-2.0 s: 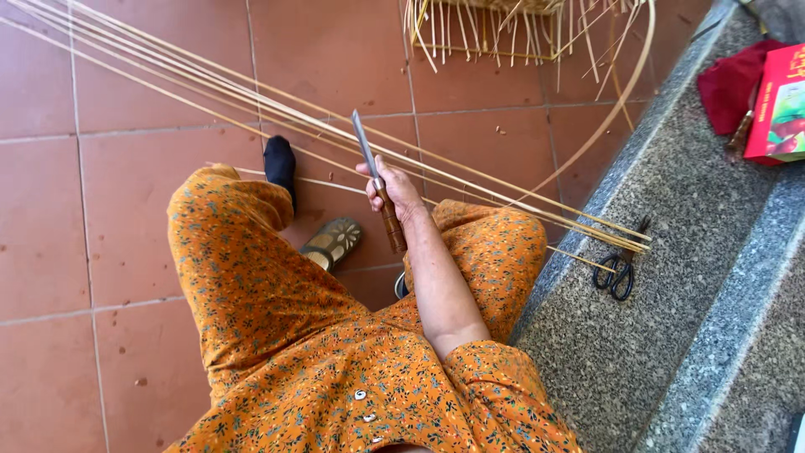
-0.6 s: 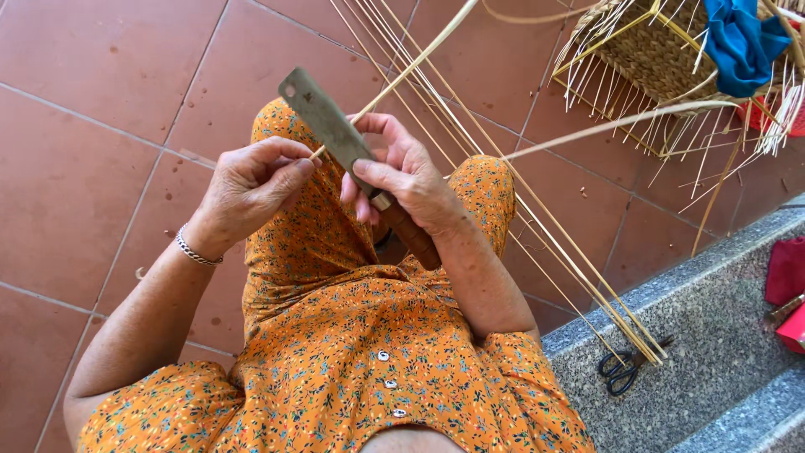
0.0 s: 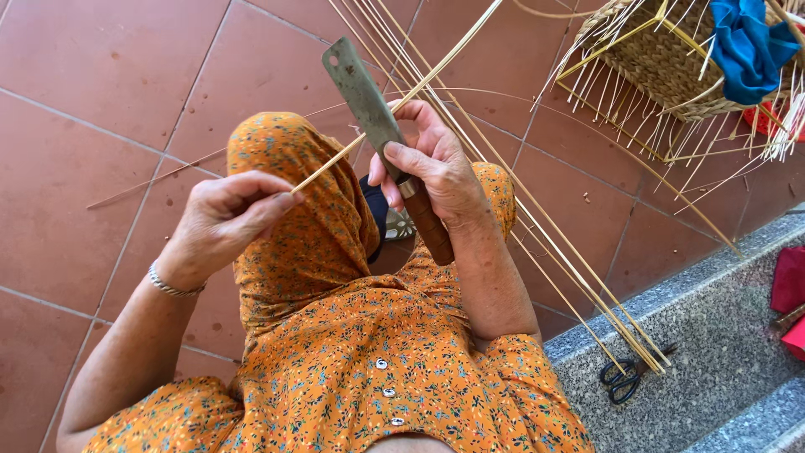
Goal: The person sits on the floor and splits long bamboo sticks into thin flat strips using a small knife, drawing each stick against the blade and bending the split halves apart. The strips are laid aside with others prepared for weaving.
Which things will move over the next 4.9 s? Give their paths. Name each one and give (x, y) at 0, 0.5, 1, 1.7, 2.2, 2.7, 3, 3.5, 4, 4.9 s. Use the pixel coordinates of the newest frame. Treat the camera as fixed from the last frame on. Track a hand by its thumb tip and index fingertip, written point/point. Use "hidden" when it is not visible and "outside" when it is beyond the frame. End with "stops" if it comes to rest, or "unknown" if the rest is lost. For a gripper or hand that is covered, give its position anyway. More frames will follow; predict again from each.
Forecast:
knife with wooden handle: (392, 154) (404, 127) (347, 157) (447, 104) (350, 165) (466, 129) (498, 126) (407, 161) (452, 153) (527, 148)
long flat bamboo strip: (358, 141) (351, 137) (361, 96) (322, 114) (390, 103) (357, 116) (347, 109) (370, 132) (380, 144) (334, 147)
left hand: (286, 202)/(295, 198) (227, 244)/(238, 242) (285, 176)/(291, 159) (132, 204)/(138, 205) (288, 155)/(287, 127) (230, 149)/(236, 152) (165, 143)/(176, 149) (377, 141)/(379, 127) (365, 149)/(364, 148) (255, 156)/(260, 149)
right hand: (389, 145)/(387, 115) (404, 119)/(404, 83) (345, 144)/(346, 108) (452, 87)/(451, 44) (349, 147)/(344, 101) (469, 113)/(477, 81) (502, 114)/(515, 75) (410, 153)/(415, 116) (458, 146)/(462, 126) (537, 142)/(549, 112)

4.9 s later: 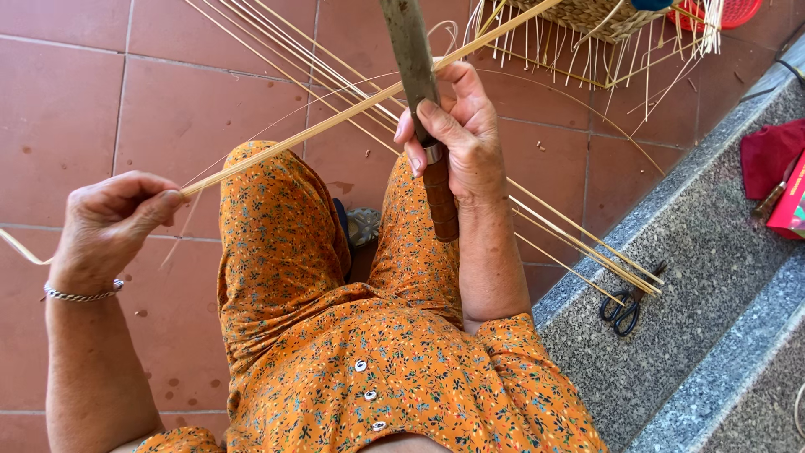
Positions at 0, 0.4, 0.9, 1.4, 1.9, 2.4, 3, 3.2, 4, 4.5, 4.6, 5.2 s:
knife with wooden handle: (424, 111) (470, 100) (393, 119) (315, 169) (516, 81) (609, 88) (479, 121) (430, 116) (368, 157) (406, 195) (403, 221) (394, 200)
long flat bamboo strip: (239, 167) (169, 195) (196, 163) (222, 177) (169, 189) (84, 173) (106, 115) (134, 124) (111, 165) (124, 193) (129, 199) (150, 208)
left hand: (175, 199)/(178, 191) (134, 209)/(137, 206) (223, 133)/(228, 122) (276, 129)/(274, 126) (224, 137)/(228, 132) (108, 146)/(115, 142) (87, 131)/(86, 129) (116, 140)/(117, 139) (318, 135)/(313, 105) (337, 130)/(332, 127) (331, 135)/(326, 135) (348, 173)/(343, 168)
right hand: (429, 102)/(433, 69) (477, 77)/(484, 48) (398, 114)/(398, 77) (312, 161)/(300, 110) (531, 60)/(559, 15) (642, 83)/(673, 56) (490, 79)/(506, 42) (434, 97)/(437, 39) (384, 153)/(359, 92) (419, 180)/(387, 132) (419, 190)/(382, 170) (417, 193)/(376, 155)

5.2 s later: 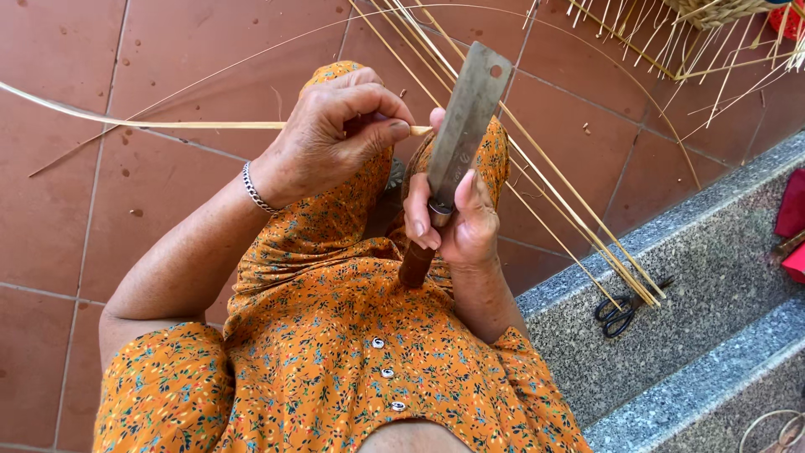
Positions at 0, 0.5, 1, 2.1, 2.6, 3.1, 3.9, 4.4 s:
knife with wooden handle: (450, 174) (447, 174) (449, 179) (446, 177) (442, 174) (453, 168) (443, 161) (440, 153)
long flat bamboo strip: (176, 125) (181, 137) (185, 152) (186, 152) (183, 153) (189, 129) (186, 164) (185, 167)
left hand: (405, 130)/(401, 123) (405, 139)/(398, 135) (403, 145)/(401, 151) (416, 150)/(400, 146) (416, 149)/(400, 145) (410, 141)/(395, 147) (415, 138)/(399, 144) (413, 133)/(402, 146)
right hand: (481, 174)/(440, 115) (476, 179)/(425, 126) (476, 190)/(421, 138) (475, 180)/(422, 139) (473, 174)/(421, 140) (483, 171)/(420, 130) (474, 156)/(416, 134) (470, 145)/(411, 140)

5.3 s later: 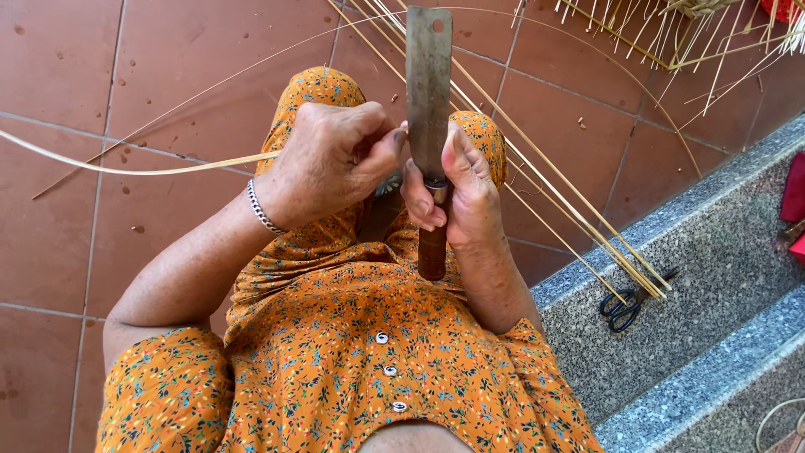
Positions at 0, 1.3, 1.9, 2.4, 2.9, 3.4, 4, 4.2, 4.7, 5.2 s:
knife with wooden handle: (429, 145) (553, 160) (385, 250) stops
long flat bamboo strip: (176, 171) (190, 137) (194, 109) (244, 102) (269, 122) (293, 123) (275, 131) (280, 112) (254, 99) (249, 68)
left hand: (400, 135)/(375, 144) (366, 151)/(386, 139) (372, 141)/(384, 123) (403, 223)/(423, 218) (410, 429)/(375, 399) (405, 388)/(402, 319) (395, 244)/(387, 220) (373, 224)/(379, 213) (358, 180)/(366, 176) (370, 125)/(365, 118)
right hand: (461, 140)/(414, 131) (572, 185)/(489, 125) (389, 239)/(389, 198) (508, 239)/(474, 252) outside (571, 310)/(528, 317) (580, 84)/(547, 127) (552, 46)/(528, 83) (526, 7)/(512, 31) (480, 126)/(433, 81)

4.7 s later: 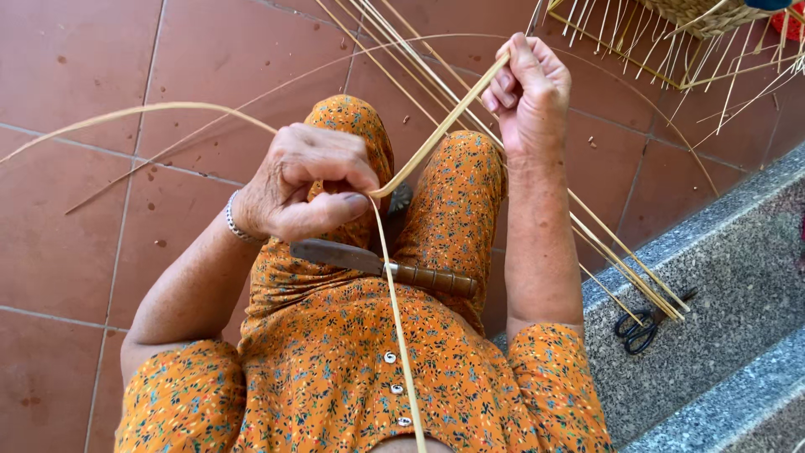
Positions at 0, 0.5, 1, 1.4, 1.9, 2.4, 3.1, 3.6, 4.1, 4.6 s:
long flat bamboo strip: (264, 126) (257, 101) (272, 63) (250, 73) (292, 86) (332, 84) (340, 53) (372, 40) (510, 436) (374, 435)
left hand: (358, 203)/(366, 198) (370, 151)/(365, 144) (363, 130)/(356, 122) (352, 103)/(350, 99) (332, 94)/(336, 92) (337, 91)/(345, 86) (334, 61)/(337, 56) (365, 47)/(360, 43) (358, 400)/(386, 351) (302, 337)/(291, 279)
right hand: (525, 35)/(512, 58) (472, 153)/(429, 109) (429, 73)/(411, 86) (439, 37)/(424, 47) (448, 23)/(436, 30) (466, 13)/(455, 21) outside (407, 35)/(395, 29) outside/(479, 447) outside

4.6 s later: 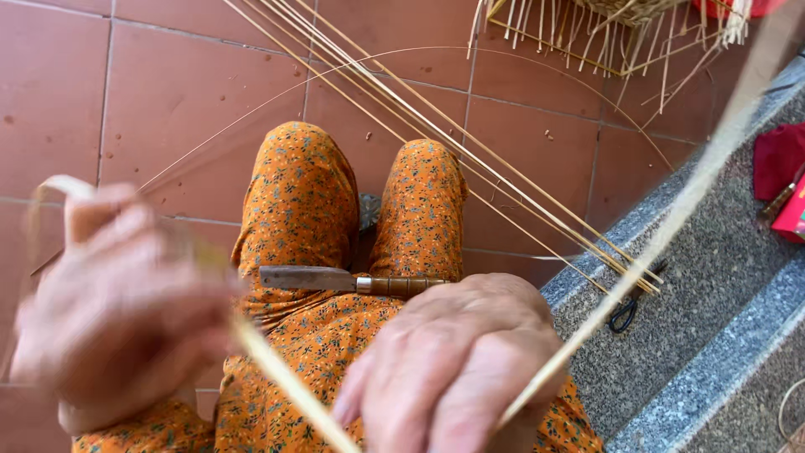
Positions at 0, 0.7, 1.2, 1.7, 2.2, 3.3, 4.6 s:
long flat bamboo strip: (327, 428) (335, 223) (348, 181) (316, 142) (308, 126) (299, 91) (422, 263)
left hand: (263, 351)/(244, 297) (316, 237)/(314, 218) (278, 166)/(273, 157) (291, 153)/(287, 147) (288, 132)/(270, 128) (263, 106)/(267, 104) (260, 370)/(257, 351)
right hand: outside/(449, 436) (444, 50)/(428, 66) (439, 28)/(427, 43) (461, 12)/(449, 21) (320, 114)/(308, 113) (367, 23)/(359, 35) (387, 330)/(376, 349)

